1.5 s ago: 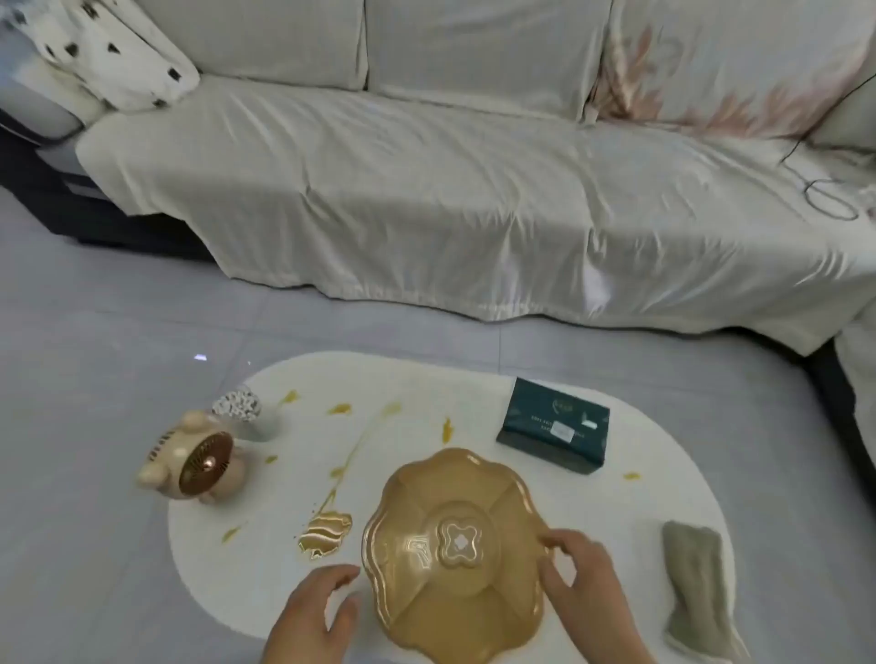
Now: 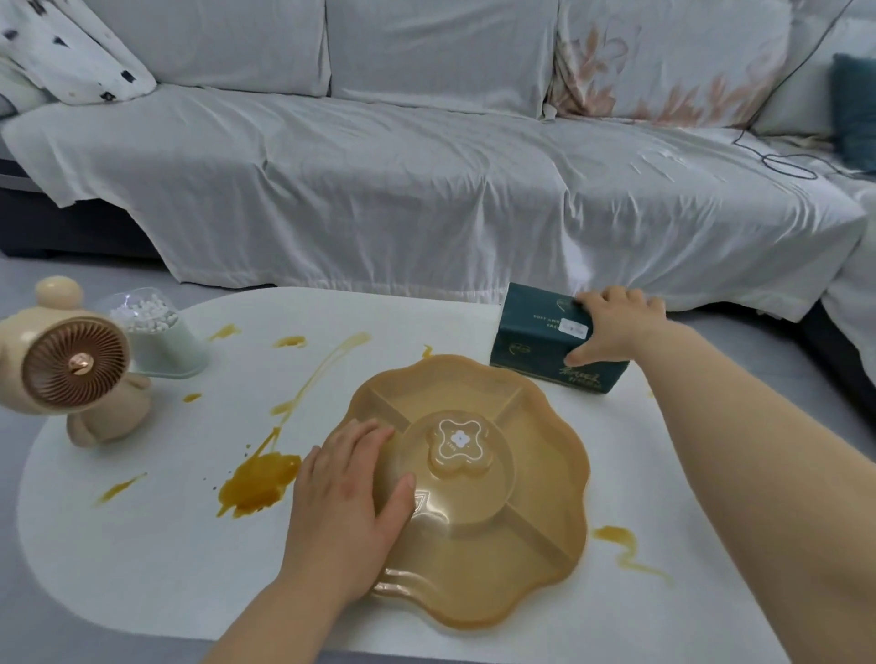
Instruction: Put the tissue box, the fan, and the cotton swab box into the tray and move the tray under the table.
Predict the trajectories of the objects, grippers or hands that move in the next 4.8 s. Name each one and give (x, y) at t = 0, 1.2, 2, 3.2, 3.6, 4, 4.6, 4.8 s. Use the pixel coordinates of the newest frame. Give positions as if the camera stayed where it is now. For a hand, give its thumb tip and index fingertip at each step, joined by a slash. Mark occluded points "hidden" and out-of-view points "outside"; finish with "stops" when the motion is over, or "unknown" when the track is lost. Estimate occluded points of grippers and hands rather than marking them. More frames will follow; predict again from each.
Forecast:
dark green tissue box: (558, 338) (528, 378) (558, 370) stops
beige bear-shaped fan: (71, 367) (71, 367) (71, 367) (36, 377) outside outside (204, 413) (281, 433)
pale green cotton swab box with clear lid: (157, 334) (157, 334) (157, 334) (165, 338) (155, 341) (172, 307) (379, 381) (427, 412)
left hand: (405, 482)/(389, 412) (405, 458)/(386, 405) (88, 442)/(1, 423) (109, 396)/(96, 424) (80, 398)/(61, 418) (71, 397)/(66, 405) (268, 440)/(276, 454) (331, 458)/(335, 472)
right hand: (560, 361)/(574, 294) (529, 398)/(583, 333) (337, 349)/(390, 270) (147, 356)/(180, 338) (142, 361)/(178, 331) (152, 325)/(188, 309) (360, 400)/(382, 378) (396, 425)/(444, 378)

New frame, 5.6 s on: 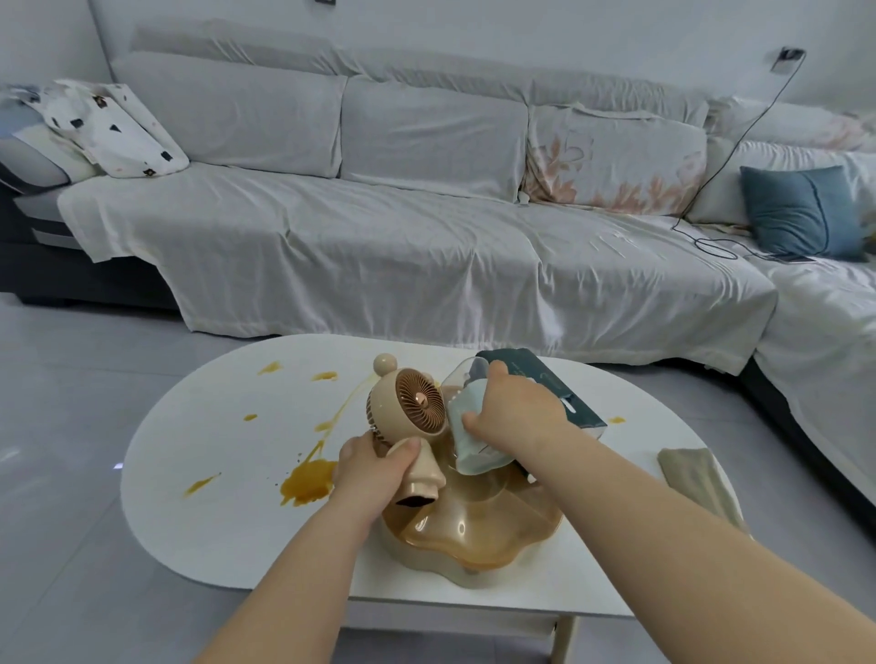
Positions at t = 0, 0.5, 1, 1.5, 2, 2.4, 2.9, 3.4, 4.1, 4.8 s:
amber flower-shaped tray: (472, 504) (472, 504) (472, 504) (464, 497) (457, 494) (373, 605) outside outside outside (404, 631)
dark green tissue box: (547, 390) (547, 390) (526, 409) (527, 411) (534, 401) (468, 427) (289, 587) outside (486, 581) (499, 572)
beige bear-shaped fan: (408, 424) (403, 425) (388, 429) (390, 431) (384, 420) (246, 534) outside outside (311, 632) (348, 586)
pale green cotton swab box with clear lid: (475, 416) (485, 422) (485, 422) (481, 423) (481, 417) (388, 504) outside outside (381, 617) (402, 587)
left hand: (412, 434)/(399, 437) (404, 435)/(384, 417) (394, 444)/(393, 444) (405, 442)/(403, 448) (395, 437)/(395, 437) (260, 574)/(273, 549) outside outside (322, 651)/(315, 635) (355, 597)/(348, 594)
right hand: (469, 401)/(490, 370) (526, 366)/(519, 345) (557, 412)/(549, 424) (553, 419)/(537, 436) (560, 421)/(540, 434) (498, 487)/(474, 485) outside outside (450, 616)/(435, 631) (465, 587)/(453, 591)

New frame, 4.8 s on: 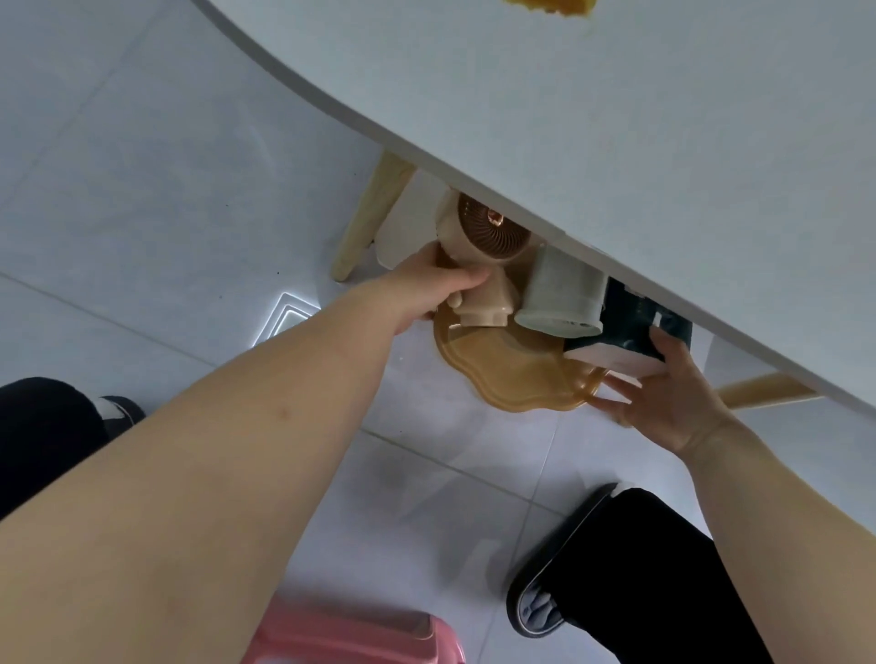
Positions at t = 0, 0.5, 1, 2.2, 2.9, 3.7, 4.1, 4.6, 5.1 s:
amber flower-shaped tray: (523, 335) (567, 312) (581, 332) stops
dark green tissue box: (632, 326) (644, 323) (656, 320) (701, 365) (660, 351) (652, 348) (651, 348) (658, 357) (659, 358)
beige bear-shaped fan: (483, 253) (524, 255) (517, 250) (521, 254) (522, 258) (537, 267) (532, 269) (521, 270) (521, 270)
pale green cotton swab box with clear lid: (564, 290) (597, 278) hidden hidden hidden hidden hidden hidden hidden
left hand: (486, 272)/(476, 264) (519, 254)/(503, 247) (526, 229)/(499, 217) (548, 266)/(506, 236) (550, 270)/(511, 237) (571, 277)/(525, 245) (553, 286)/(517, 257) (553, 291)/(514, 253) (539, 293)/(478, 233)

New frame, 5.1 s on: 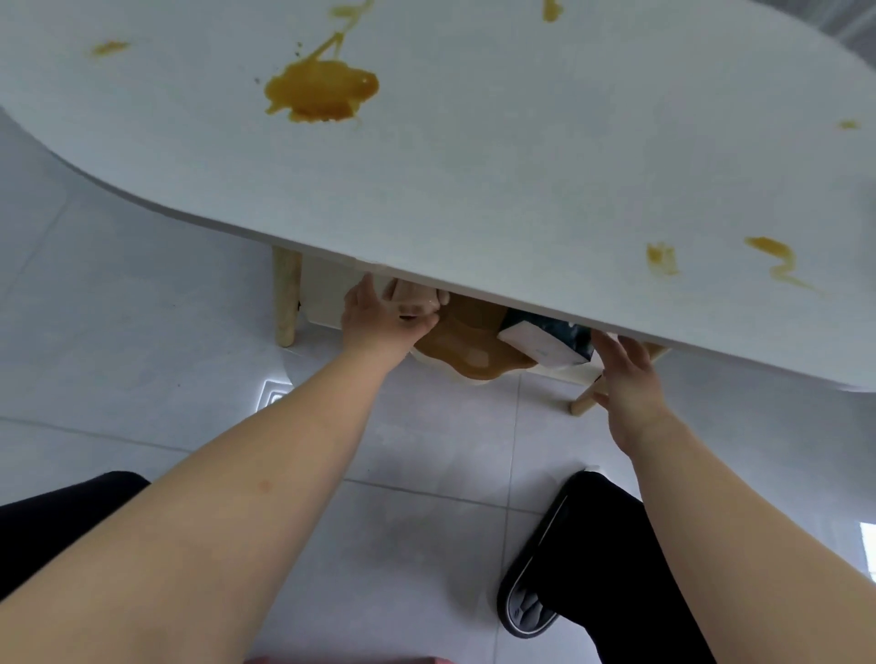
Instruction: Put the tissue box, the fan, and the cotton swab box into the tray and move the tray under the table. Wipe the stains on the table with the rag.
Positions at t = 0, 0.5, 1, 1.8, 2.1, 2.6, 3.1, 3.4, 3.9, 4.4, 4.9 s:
beige bear-shaped fan: (416, 297) (461, 313) hidden hidden hidden hidden hidden hidden hidden hidden hidden
grey-green rag: hidden outside outside (828, 168) outside outside (853, 52) (717, 28) outside outside outside
left hand: (432, 312)/(376, 276) (494, 361)/(510, 344) (543, 244)/(537, 194) (571, 134)/(557, 90) (567, 138)/(554, 98) (565, 138)/(545, 105) (604, 126)/(551, 106) (584, 136)/(550, 109) (566, 144)/(551, 104) (574, 134)/(559, 91) (570, 116)/(565, 83)
right hand: (589, 327)/(604, 319) (729, 411)/(713, 403) outside (829, 210)/(826, 158) outside (859, 103)/(874, 75) (851, 94)/(849, 53) (716, 82)/(712, 25) outside outside outside

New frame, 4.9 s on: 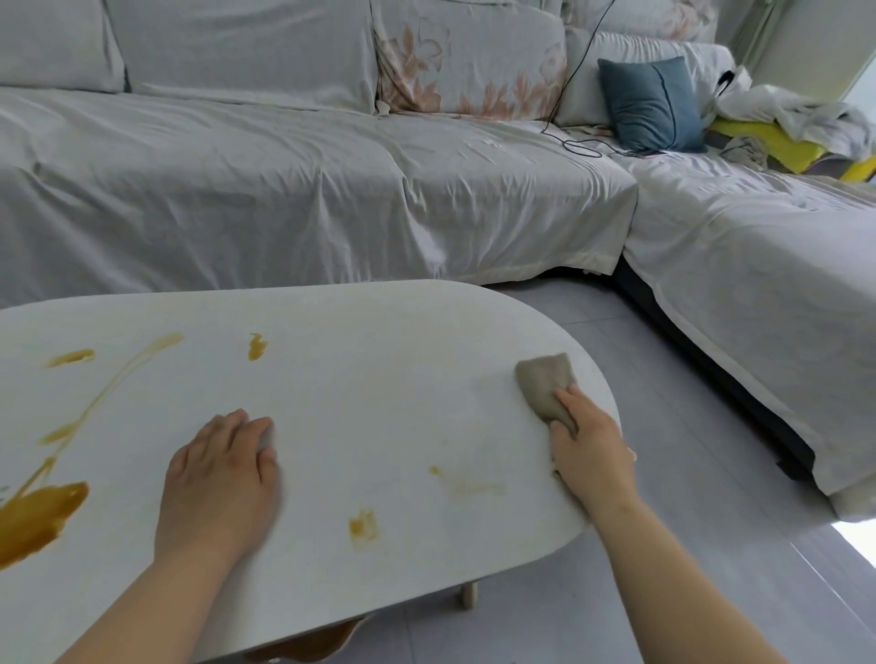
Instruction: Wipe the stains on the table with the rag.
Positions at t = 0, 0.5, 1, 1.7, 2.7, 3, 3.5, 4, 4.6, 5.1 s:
grey-green rag: (549, 389) (520, 425) (513, 428) (362, 458) (313, 285) (256, 319) (357, 323) (410, 362) (388, 403) (421, 436)
left hand: (263, 439)/(264, 404) (261, 442)/(265, 409) (261, 439)/(262, 409) (185, 501)/(201, 460) (173, 509)/(187, 496) (171, 509)/(185, 497) (163, 508)/(181, 497) (171, 494)/(189, 474) (170, 496)/(188, 468) (166, 489)/(182, 462)
right hand: (553, 412)/(548, 375) (539, 463)/(527, 417) (531, 463)/(522, 418) (377, 515)/(368, 465) (323, 310)/(320, 289) (293, 336)/(274, 310) (379, 350)/(366, 323) (433, 390)/(418, 357) (414, 426)/(404, 387) (442, 470)/(432, 423)

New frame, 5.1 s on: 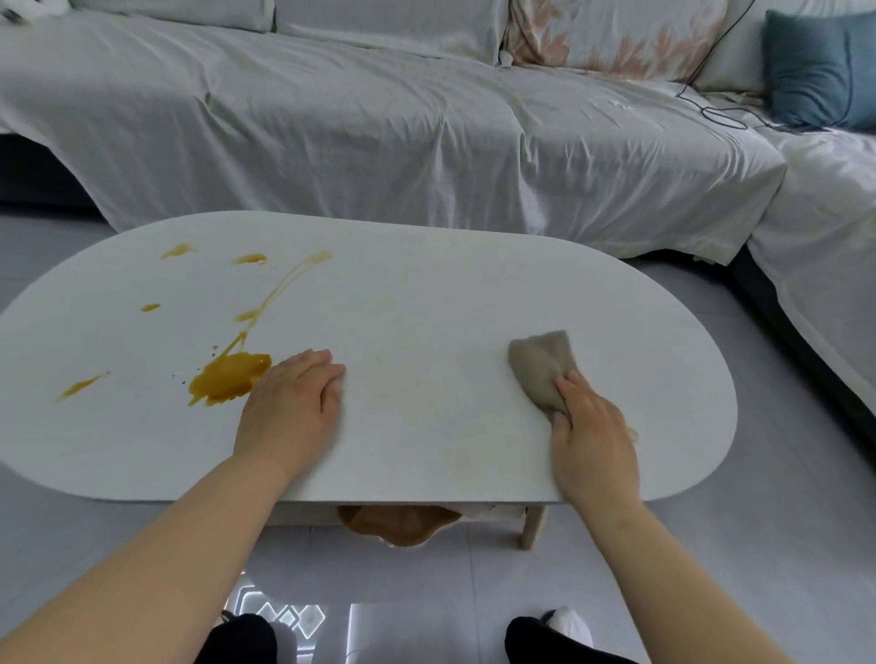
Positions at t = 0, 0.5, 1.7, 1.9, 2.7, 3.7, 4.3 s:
grey-green rag: (545, 371) (409, 381) (251, 234) (337, 219) (243, 303) (255, 332) (205, 392)
left hand: (334, 371)/(339, 354) (182, 421)/(177, 393) (161, 416)/(157, 401) (158, 416)/(158, 403) (156, 398)/(145, 364) (73, 435)/(1, 397) (62, 435)/(6, 398)
right hand: (557, 405)/(551, 364) (444, 425)/(424, 385) (276, 253)/(263, 231) (347, 240)/(344, 221) (278, 333)/(258, 301) (282, 362)/(264, 326) (241, 439)/(216, 401)

